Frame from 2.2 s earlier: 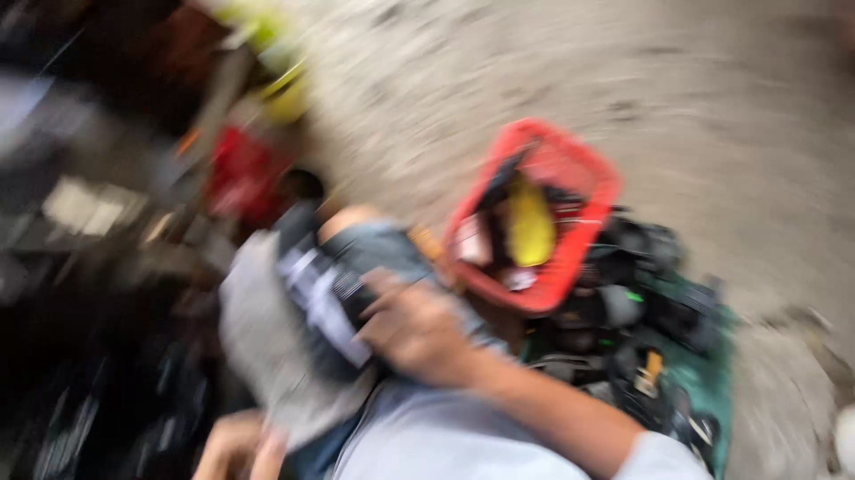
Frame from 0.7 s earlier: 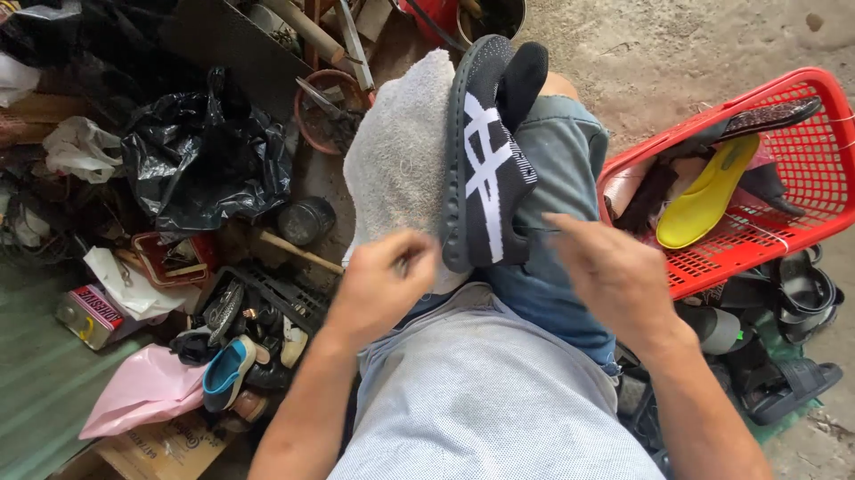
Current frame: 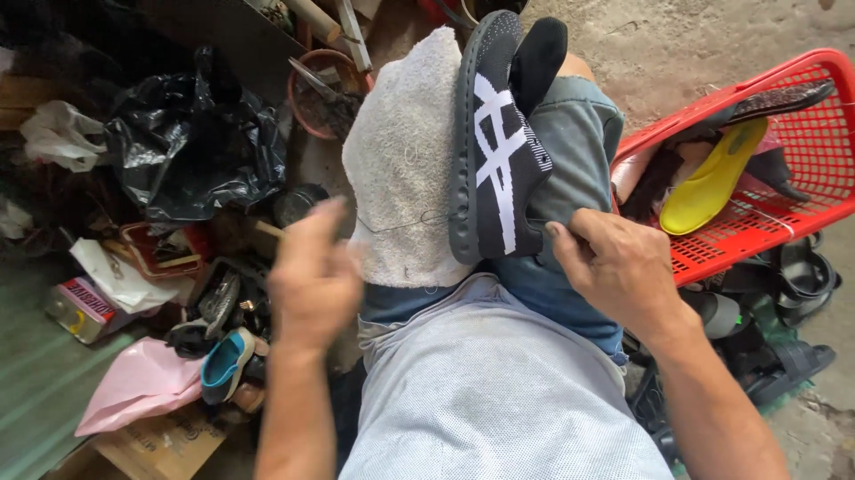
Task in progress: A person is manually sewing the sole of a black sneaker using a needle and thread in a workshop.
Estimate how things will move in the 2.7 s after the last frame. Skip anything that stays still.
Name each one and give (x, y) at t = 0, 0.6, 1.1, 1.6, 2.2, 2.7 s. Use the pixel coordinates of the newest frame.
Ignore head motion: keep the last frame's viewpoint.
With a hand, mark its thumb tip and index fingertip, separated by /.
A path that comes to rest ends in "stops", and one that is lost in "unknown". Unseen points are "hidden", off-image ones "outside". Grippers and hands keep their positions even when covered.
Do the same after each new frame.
sewing awl needle: (423, 277) (434, 296) (455, 280) (340, 260) (438, 249) (441, 243)
black thread: (417, 221) (405, 219) (421, 234) (402, 234) stops
left hand: (353, 244)/(334, 207) (454, 278)/(454, 255) (473, 266)/(487, 254) (354, 261)/(353, 238) (412, 289)/(434, 258) (410, 285)/(439, 252)
right hand: (554, 224)/(580, 251) (737, 220)/(693, 253) (640, 181)/(659, 207) (503, 272)/(516, 227) (475, 260)/(478, 259) (474, 259)/(477, 263)

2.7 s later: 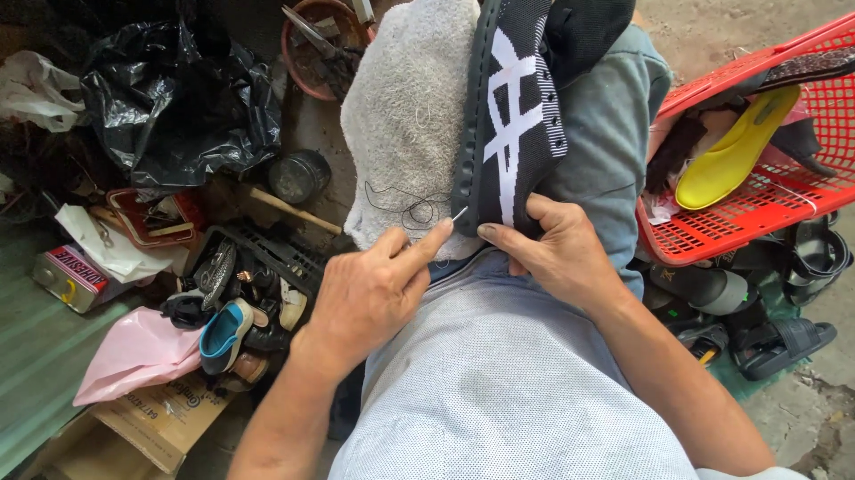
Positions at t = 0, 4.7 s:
right hand: (489, 236)/(493, 239) (537, 184)/(535, 190)

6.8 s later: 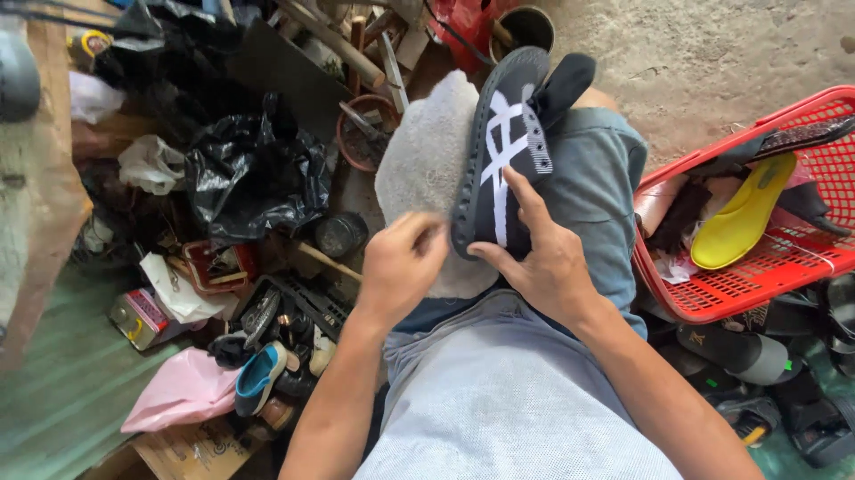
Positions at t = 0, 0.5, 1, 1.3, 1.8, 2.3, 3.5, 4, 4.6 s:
sewing awl needle: hidden hidden hidden (446, 284) hidden hidden (491, 282) (472, 268) (448, 250)
black thread: (424, 247) (429, 254) (437, 234) (382, 221) (393, 214) (425, 254) (426, 227) (403, 241) (403, 241)
left hand: (444, 234)/(445, 233) (243, 322)/(250, 332) (429, 253)/(415, 216) (463, 262)/(475, 255) (486, 286)/(498, 278) (239, 314)/(229, 303) (504, 257)/(517, 249) (375, 275)/(373, 259) (422, 289)/(442, 264)
right hand: (476, 243)/(514, 163) (555, 226)/(553, 221) (570, 220)/(609, 242) (668, 183)/(688, 206) (740, 120)/(716, 149) (694, 110)/(678, 145) (678, 130)/(677, 158) (501, 270)/(508, 250) (485, 256)/(483, 256)

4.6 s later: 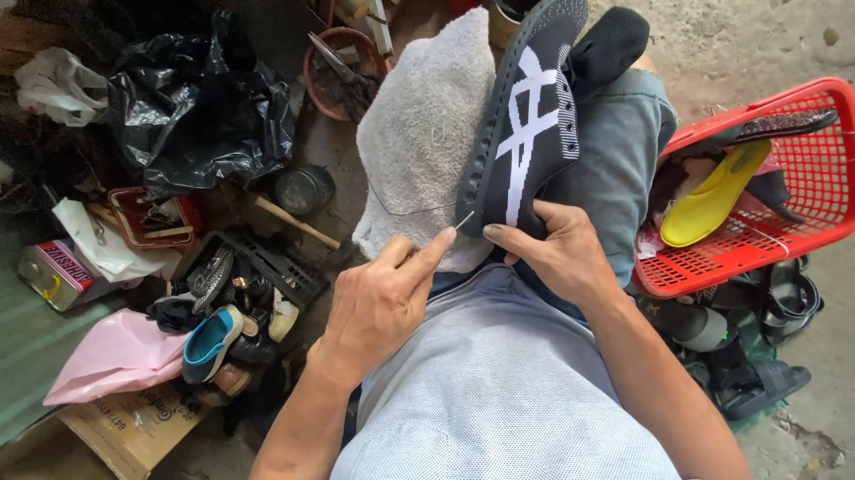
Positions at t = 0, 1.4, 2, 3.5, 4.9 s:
black sneaker with white stripes: (525, 123) (523, 118) (488, 130) (483, 162) (514, 128)
left hand: (429, 265)/(453, 237) (444, 232)/(478, 204) (392, 229)/(408, 215) (400, 237)/(412, 221) (459, 253)/(405, 255)
right hand: (494, 230)/(493, 231) (494, 224)/(489, 204) (670, 185)/(676, 173) (472, 232)/(479, 228) (597, 180)/(591, 175)

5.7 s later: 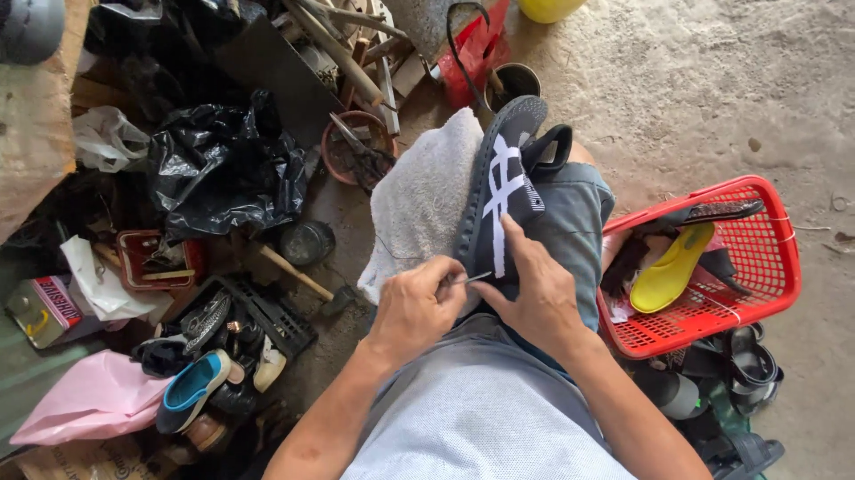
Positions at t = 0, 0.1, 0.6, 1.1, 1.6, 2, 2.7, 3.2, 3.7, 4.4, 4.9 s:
black sneaker with white stripes: (504, 189) (506, 190) (505, 192) (508, 191) (508, 191) (508, 191) (508, 191) (508, 191) (508, 191) (508, 191) (496, 173)
sewing awl needle: (470, 279) (449, 297) (418, 308) (442, 327) (462, 277) (433, 275) (384, 272) (464, 317) (465, 320) (427, 300) (436, 261)
black thread: (417, 251) (417, 256) (417, 257) (413, 260) (382, 245) (423, 292) (433, 272) (398, 288) (395, 302) hidden hidden
left hand: (468, 278)/(466, 279) (471, 297)/(467, 305) (426, 317)/(407, 342) (471, 325)/(453, 325) (444, 256)/(440, 245) (342, 369)/(338, 367) (397, 282)/(387, 249) (475, 296)/(482, 290) (476, 295)/(482, 292) (441, 294)/(453, 285) (424, 266)/(429, 238)
right hand: (477, 280)/(511, 213) (475, 277)/(499, 213) (479, 286)/(511, 216) (623, 231)/(639, 262) (599, 237)/(599, 222) (549, 273)/(550, 260) (605, 234)/(616, 255) (634, 203)/(630, 237) (666, 196)/(659, 231) (584, 281)/(585, 260) (474, 252)/(491, 243)

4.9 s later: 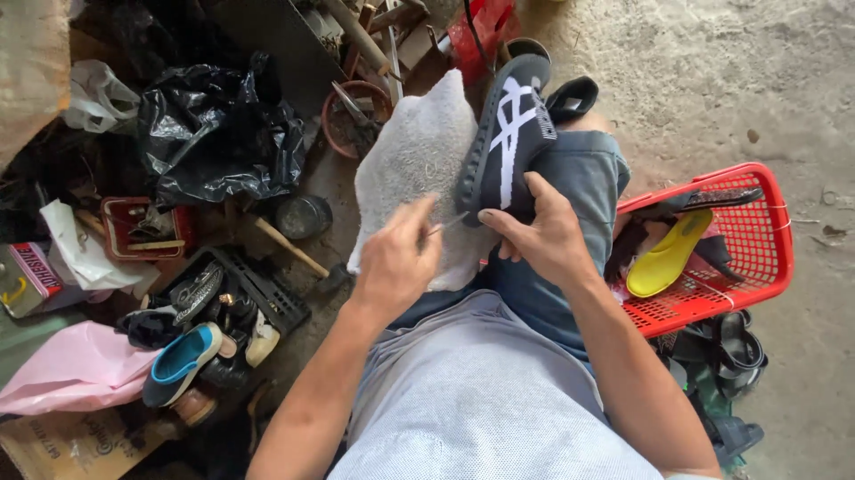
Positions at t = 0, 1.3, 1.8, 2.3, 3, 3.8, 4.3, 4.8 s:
black sneaker with white stripes: (510, 136) (514, 130) (516, 129) (489, 120) (509, 121) (484, 133) (484, 133) (478, 140)
sewing awl needle: (448, 223) (461, 192) (435, 210) (404, 218) (411, 205) (418, 191) (422, 196) (418, 200)
left hand: (436, 227)/(440, 199) (434, 228)/(458, 197) (434, 217)/(469, 190) (409, 226)/(437, 194) (439, 215)/(467, 191) (405, 204)/(408, 203) (418, 202)/(410, 210) (415, 211)/(410, 212)
right hand: (486, 215)/(504, 207) (480, 211)/(482, 203) (480, 208)/(479, 197) (454, 213)/(456, 202) (480, 205)/(476, 185) (568, 187)/(555, 179) (540, 202)/(536, 199) (498, 188)/(488, 178)

